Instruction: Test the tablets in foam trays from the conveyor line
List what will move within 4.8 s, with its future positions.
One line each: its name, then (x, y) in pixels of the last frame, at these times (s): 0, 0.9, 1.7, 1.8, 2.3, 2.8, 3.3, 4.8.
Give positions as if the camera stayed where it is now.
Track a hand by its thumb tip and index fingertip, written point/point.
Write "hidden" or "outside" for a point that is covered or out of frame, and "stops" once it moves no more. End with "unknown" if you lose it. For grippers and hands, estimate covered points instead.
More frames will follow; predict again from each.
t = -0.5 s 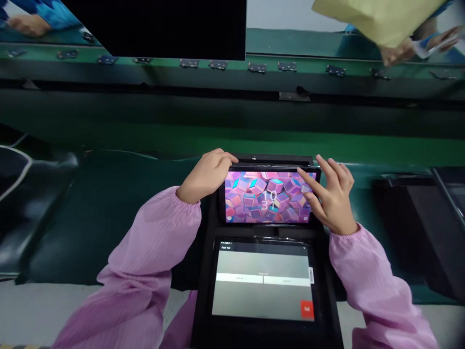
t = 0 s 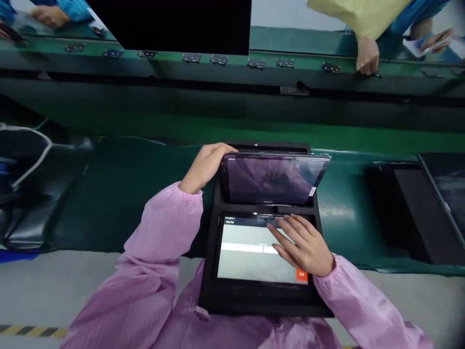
left hand: (226, 148)/(238, 154) (224, 166)/(234, 151) (227, 159)/(231, 144) (228, 159)/(231, 144) (233, 160)/(228, 145) (239, 167)/(228, 143) (232, 169)/(227, 143) (235, 169)/(226, 144)
right hand: (275, 242)/(269, 227) (240, 245)/(255, 209) (241, 242)/(257, 222) (246, 236)/(259, 216) (325, 163)/(322, 156) (316, 177)/(315, 165) (282, 191)/(275, 181) (295, 192)/(287, 184)

